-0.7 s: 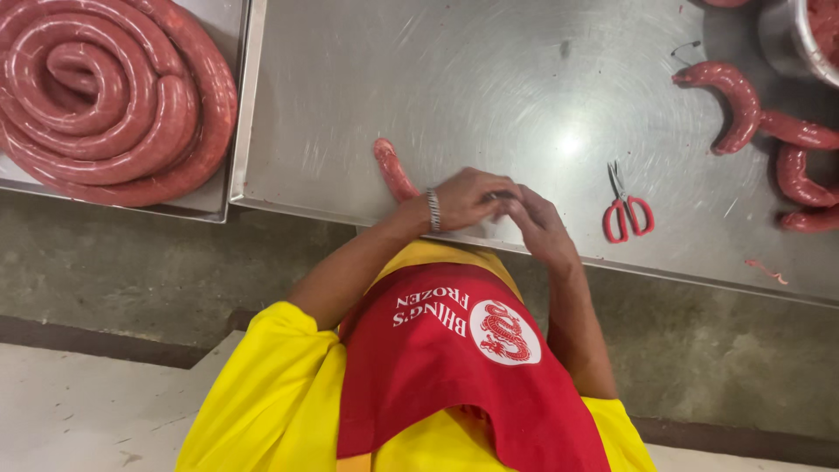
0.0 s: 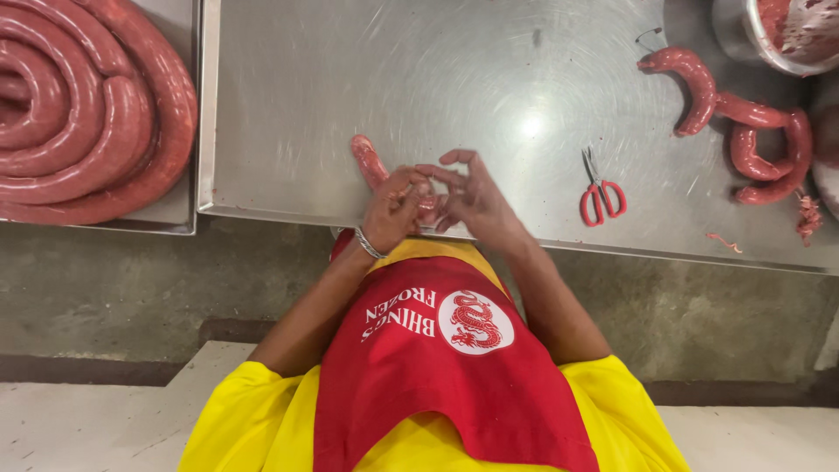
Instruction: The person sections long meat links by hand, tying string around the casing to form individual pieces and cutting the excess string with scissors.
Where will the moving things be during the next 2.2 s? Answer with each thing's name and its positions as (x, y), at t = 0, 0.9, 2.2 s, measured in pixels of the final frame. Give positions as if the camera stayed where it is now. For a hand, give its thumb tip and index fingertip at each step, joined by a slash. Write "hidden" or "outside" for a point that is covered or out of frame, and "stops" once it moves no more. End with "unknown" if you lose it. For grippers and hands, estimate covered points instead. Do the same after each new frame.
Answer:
left hand: (422, 186)/(428, 186) (459, 221)/(462, 218) (365, 151)/(356, 121)
right hand: (450, 199)/(442, 163) (515, 186)/(523, 156) (367, 144)/(362, 140)

